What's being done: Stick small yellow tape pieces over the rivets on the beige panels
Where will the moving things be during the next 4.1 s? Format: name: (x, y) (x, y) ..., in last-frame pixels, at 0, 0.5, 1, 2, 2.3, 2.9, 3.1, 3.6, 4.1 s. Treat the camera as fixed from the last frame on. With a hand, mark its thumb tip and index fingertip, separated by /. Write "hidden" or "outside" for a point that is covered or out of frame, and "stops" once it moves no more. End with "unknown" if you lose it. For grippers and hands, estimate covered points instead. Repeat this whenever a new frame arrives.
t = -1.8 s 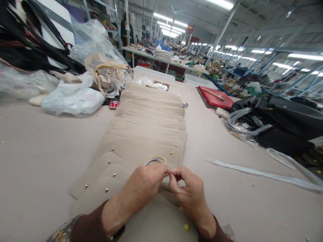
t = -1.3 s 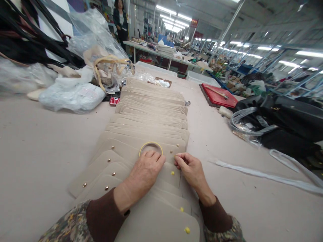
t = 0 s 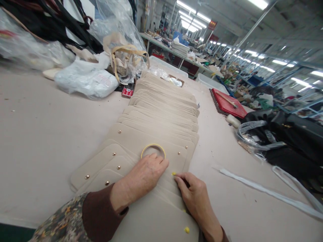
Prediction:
yellow tape roll: (153, 156) (155, 156) (162, 155) (165, 159) (160, 155) (157, 156) (157, 156) (157, 158) (163, 159)
small yellow tape piece: hidden hidden hidden (179, 169) (183, 159) (177, 158) (178, 157) hidden hidden
left hand: (158, 169)/(162, 171) (162, 168)/(163, 173) (170, 165)/(178, 156) (174, 171)/(173, 178) (170, 169)/(169, 174) (164, 170)/(165, 172) (163, 169)/(165, 172) (167, 171)/(168, 174) (174, 170)/(182, 160)
right hand: (178, 178)/(175, 180) (175, 175)/(175, 181) (174, 174)/(177, 180) (181, 171)/(179, 174) (184, 160)/(182, 162) (180, 158)/(182, 155) (182, 162)/(179, 163) (178, 161)/(177, 164) (178, 164)/(177, 167)

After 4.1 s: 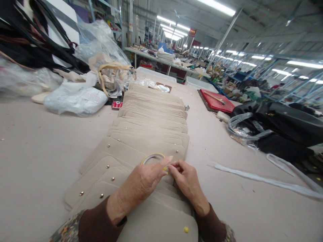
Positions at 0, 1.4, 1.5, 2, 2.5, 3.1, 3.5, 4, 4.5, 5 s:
small yellow tape piece: (165, 168) (176, 170) (175, 170) (175, 169) (173, 172) (171, 175) stops
small yellow tape piece: hidden hidden hidden hidden hidden hidden (169, 168) (171, 168) (173, 155) (172, 155)
left hand: (165, 172)/(171, 161) (159, 169)/(160, 173) (159, 169)/(161, 173) (158, 170)/(160, 172) (162, 169)/(162, 174) (166, 168)/(171, 168) (168, 173)/(173, 157) (167, 169)/(167, 175) (161, 169)/(161, 172) (160, 170)/(161, 172)
right hand: (171, 166)/(171, 169) (176, 169)/(176, 173) (176, 169)/(175, 173) (178, 171)/(179, 172) (174, 167)/(173, 169) (172, 170)/(176, 178) (175, 173)/(171, 171) (173, 170)/(170, 172) (174, 156)/(172, 159) (175, 155)/(178, 150)

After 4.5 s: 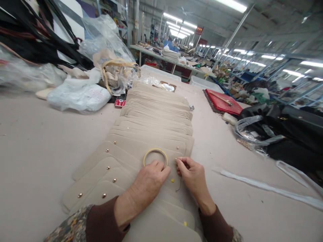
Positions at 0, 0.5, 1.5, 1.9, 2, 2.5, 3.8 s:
yellow tape roll: (155, 161) (154, 161) (157, 162) (158, 166) (160, 166) (159, 163) (154, 160)
small yellow tape piece: hidden hidden hidden (169, 171) (171, 173) (174, 171) (172, 178)
left hand: (164, 174)/(163, 177) (162, 174)/(163, 177) (166, 172)/(174, 169) (170, 177)/(176, 163) (170, 177)/(177, 167) (169, 173)/(168, 180) (160, 172)/(164, 175)
right hand: (177, 160)/(176, 164) (179, 159)/(182, 154) (174, 171)/(173, 173) (177, 177)/(170, 174) (177, 177)/(170, 178) (174, 173)/(172, 176) (174, 177)/(172, 182)

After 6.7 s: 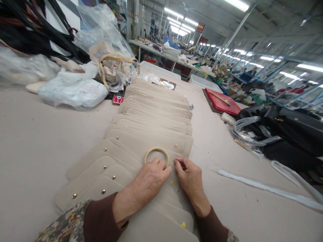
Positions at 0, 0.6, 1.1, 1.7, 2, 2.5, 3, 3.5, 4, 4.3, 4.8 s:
yellow tape roll: (156, 159) (155, 161) (157, 157) (160, 163) (159, 163) (154, 152) (151, 154) (151, 156) (151, 156) (152, 156) (158, 159)
small yellow tape piece: (175, 160) (175, 161) hidden hidden hidden (174, 174) hidden hidden hidden hidden hidden
small yellow tape piece: hidden hidden hidden (171, 171) (173, 173) (182, 159) (171, 170) (168, 170) (168, 171) (168, 173) (169, 177)
left hand: (163, 173)/(164, 176) (162, 173)/(163, 175) (164, 166)/(168, 168) (169, 175)/(176, 167) (167, 173)/(167, 179) (162, 163)/(164, 165) (159, 165)/(161, 168) (159, 167)/(160, 170) (158, 167)/(160, 171) (159, 167)/(161, 171) (165, 169)/(176, 155)
right hand: (177, 162)/(175, 164) (177, 161)/(175, 164) (176, 174)/(174, 180) (177, 176)/(171, 177) (177, 178)/(172, 181) (182, 159)/(180, 161) (173, 169)/(173, 174) (170, 171)/(168, 175) (172, 173)/(169, 175) (169, 169)/(169, 175) (177, 169)/(173, 164)

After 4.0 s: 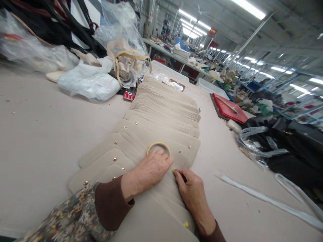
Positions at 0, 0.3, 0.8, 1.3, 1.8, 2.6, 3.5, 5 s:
yellow tape roll: (158, 154) (160, 154) (167, 157) (167, 158) (169, 157) (160, 153) (163, 151) (165, 151)
small yellow tape piece: hidden hidden (177, 163) (178, 168) (185, 161) (181, 157) hidden (177, 175)
left hand: (165, 165)/(166, 169) (167, 165)/(168, 169) (174, 167)/(186, 155) (175, 170)/(175, 172) (177, 169)/(177, 174) (166, 166)/(167, 170) (170, 164)/(171, 167) (171, 165)/(171, 166)
right hand: (178, 173)/(174, 175) (175, 169)/(174, 174) (185, 169)/(181, 164) (185, 173)/(179, 175) (186, 159)/(184, 163) (185, 157)/(186, 155) (178, 170)/(176, 174) (188, 166)/(185, 168)

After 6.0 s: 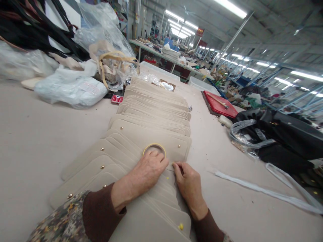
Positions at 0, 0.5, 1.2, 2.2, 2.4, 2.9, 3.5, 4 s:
yellow tape roll: (154, 155) (160, 155) (164, 161) (157, 150) (156, 150) (154, 150) (155, 154) (149, 148)
small yellow tape piece: (173, 163) hidden hidden (173, 171) (173, 171) (173, 171) hidden hidden
small yellow tape piece: hidden hidden (175, 167) (178, 152) (178, 153) (178, 154) (176, 156) (173, 158)
left hand: (161, 165)/(163, 169) (166, 166)/(170, 166) (173, 172)/(174, 172) (165, 162)/(165, 164) (164, 162)/(164, 164) (161, 161)/(162, 164) (163, 164)/(164, 164) (158, 156)/(158, 158)
right hand: (176, 165)/(174, 168) (177, 175)/(174, 181) (181, 172)/(176, 176) (180, 152)/(177, 155) (181, 152)/(183, 150) (182, 158)/(181, 158) (177, 157)/(176, 156) (183, 161)/(180, 158)

